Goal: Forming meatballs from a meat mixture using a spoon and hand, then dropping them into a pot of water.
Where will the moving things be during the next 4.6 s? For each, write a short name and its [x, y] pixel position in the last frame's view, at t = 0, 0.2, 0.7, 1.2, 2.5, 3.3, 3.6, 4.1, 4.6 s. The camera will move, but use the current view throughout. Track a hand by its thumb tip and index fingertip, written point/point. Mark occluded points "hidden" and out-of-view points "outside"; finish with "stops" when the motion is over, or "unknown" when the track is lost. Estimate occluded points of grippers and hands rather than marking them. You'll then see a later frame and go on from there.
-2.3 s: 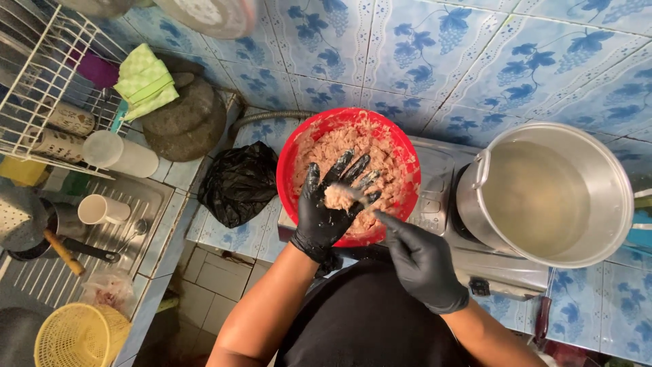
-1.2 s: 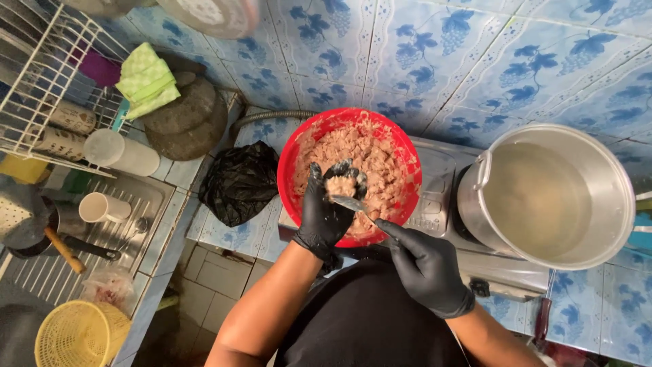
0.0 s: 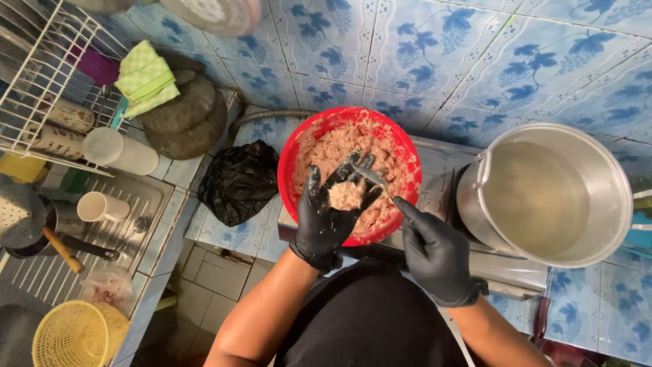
metal spoon: [379, 182] [363, 197] [368, 205] [374, 194] [358, 182] [351, 180] [358, 171] [370, 202] [354, 200]
raw meatball: [345, 195] [346, 198] [349, 192] [355, 195] [312, 189] [302, 185] [317, 185] [338, 199] [334, 196]
left hand: [322, 163]/[361, 151] [316, 163]/[366, 151] [315, 168]/[346, 144] [335, 171]/[373, 173] [304, 175]/[323, 170] [283, 169]/[301, 162] [297, 160]/[320, 157] [319, 166]/[343, 168] [328, 170]/[346, 172]
right hand: [410, 226]/[399, 201] [397, 236]/[386, 210] [391, 240]/[381, 212] [402, 225]/[392, 211] [366, 194]/[361, 196] [376, 190]/[371, 185] [390, 195]/[380, 183] [406, 212]/[398, 199] [384, 219]/[375, 209]

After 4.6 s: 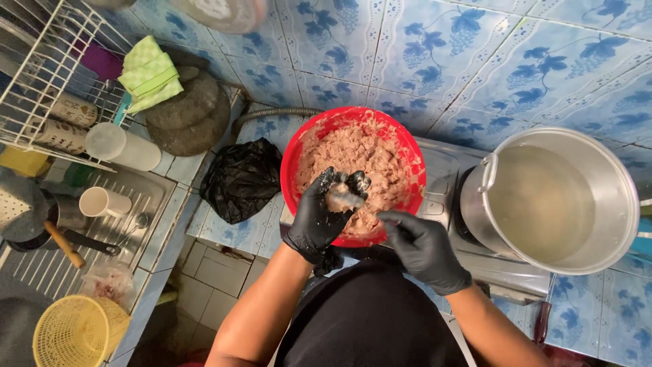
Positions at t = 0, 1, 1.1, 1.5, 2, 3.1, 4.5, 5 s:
metal spoon: [359, 203] [371, 201] [380, 187] [360, 214] [372, 194] [366, 174] [361, 179] [369, 170]
raw meatball: [338, 198] [343, 196] [341, 194] [342, 194] [342, 201] [335, 184] [338, 186] [341, 182]
left hand: [332, 172]/[350, 173] [338, 175]/[349, 180] [334, 175]/[347, 174] [313, 169]/[349, 147] [297, 171]/[342, 145] [287, 155]/[328, 137] [315, 155]/[347, 149] [302, 148]/[344, 140]
right hand: [388, 223]/[379, 212] [400, 228]/[390, 218] [413, 225]/[400, 215] [395, 243]/[385, 222] [401, 235]/[392, 213] [387, 221]/[378, 193] [391, 222]/[377, 196] [393, 215]/[382, 189]

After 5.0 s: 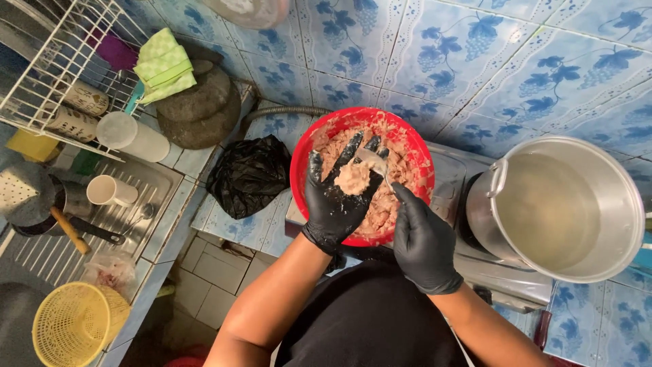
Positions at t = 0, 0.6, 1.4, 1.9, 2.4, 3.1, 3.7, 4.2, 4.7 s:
metal spoon: [380, 168] [379, 176] [384, 184] [371, 198] [359, 203] [380, 181] [412, 190] [413, 192] [424, 190]
raw meatball: [352, 178] [363, 181] [349, 177] [349, 190] [342, 183] [342, 190] [376, 197] [383, 195] [401, 198]
left hand: [316, 143]/[357, 138] [349, 158]/[382, 166] [334, 154]/[358, 151] [336, 154]/[359, 153] [319, 151]/[349, 150] [312, 151]/[351, 140] [371, 175]/[384, 177] [351, 169]/[390, 144] [390, 164]/[425, 172]
right hand: [403, 213]/[393, 187] [407, 207]/[393, 188] [413, 227]/[399, 209] [403, 234]/[389, 216] [388, 236]/[375, 220] [400, 234]/[392, 203] [439, 242]/[431, 212] [437, 244]/[431, 210] [451, 241]/[446, 212]

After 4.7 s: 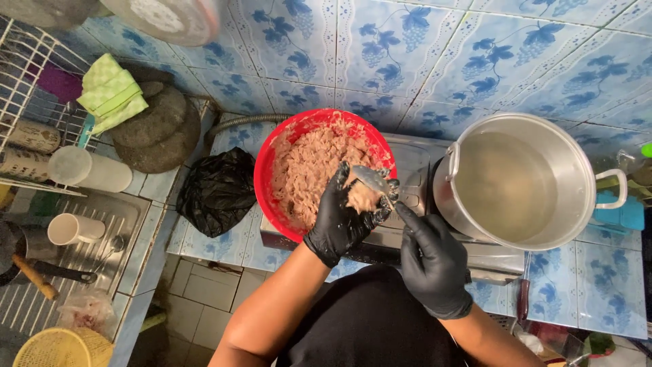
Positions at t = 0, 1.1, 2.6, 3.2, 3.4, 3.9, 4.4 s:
metal spoon: [379, 187] [350, 182] [323, 177] [350, 195] [369, 174] [336, 194] [347, 183]
raw meatball: [363, 196] [289, 190] [303, 181] [315, 188] [310, 183] [321, 190] [325, 185]
left hand: [346, 164]/[382, 167] [261, 173]/[287, 163] [281, 159]/[303, 155] [311, 175]/[318, 172] [298, 170]/[312, 167] [317, 167]/[327, 161] [316, 166]/[326, 164]
right hand: [412, 232]/[401, 205] [366, 203]/[359, 189] [354, 199]/[343, 185] [380, 211]/[371, 197] [397, 202]/[387, 190] [366, 219]/[355, 209] [384, 211]/[370, 199]

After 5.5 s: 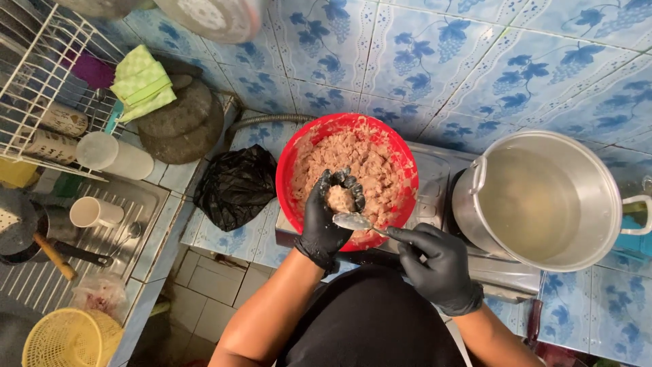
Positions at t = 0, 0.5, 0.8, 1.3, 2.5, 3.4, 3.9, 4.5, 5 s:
metal spoon: [363, 224] [376, 201] [388, 188] [383, 193] [387, 196] [399, 200] [392, 202] [396, 225] [447, 211]
raw meatball: [340, 200] [353, 203] [353, 195] [357, 197] [350, 198] [345, 205] [358, 213] [376, 220] [398, 210]
left hand: [329, 173]/[355, 166] [338, 164]/[363, 162] [314, 162]/[354, 144] [346, 167]/[378, 174] [332, 170]/[365, 163] [338, 175]/[370, 174] [335, 170]/[382, 158] [350, 172]/[405, 167] [393, 188]/[416, 181]
right hand: [402, 242]/[390, 231] [409, 227]/[397, 214] [413, 229]/[403, 204] [416, 229]/[405, 206] [417, 233]/[406, 218] [433, 232]/[424, 218] [424, 237]/[414, 220] [424, 254]/[413, 231] [476, 263]/[471, 236]

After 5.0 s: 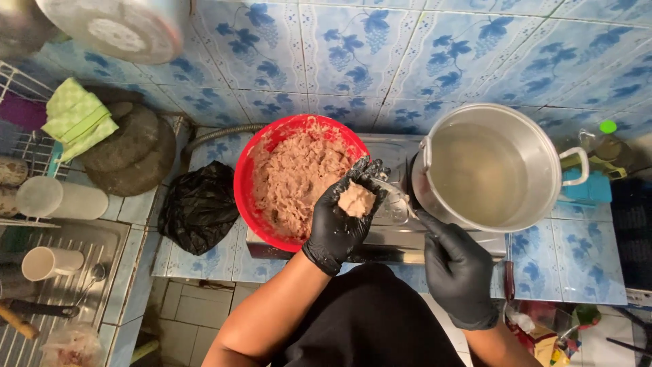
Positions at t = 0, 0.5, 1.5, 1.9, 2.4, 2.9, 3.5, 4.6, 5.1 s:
metal spoon: [396, 193] [414, 202] [429, 215] [437, 212] [426, 216] [444, 210] [431, 217] [473, 183] [482, 217]
raw meatball: [356, 200] [382, 209] [392, 212] [404, 198] [407, 196] [408, 200] [410, 196] [440, 187] [460, 198]
left hand: [346, 179]/[368, 169] [360, 175]/[394, 164] [377, 172]/[406, 181] [383, 166]/[418, 171] [394, 173]/[422, 169] [381, 171]/[404, 177] [362, 172]/[402, 144] [397, 153]/[448, 139] [419, 154]/[471, 146]
right hand: [430, 237]/[421, 213] [446, 245]/[437, 220] [467, 252]/[459, 233] [479, 249]/[471, 230] [468, 250]/[458, 232] [478, 248]/[469, 225] [449, 244]/[437, 221] [491, 235]/[495, 209] [495, 257]/[494, 225]

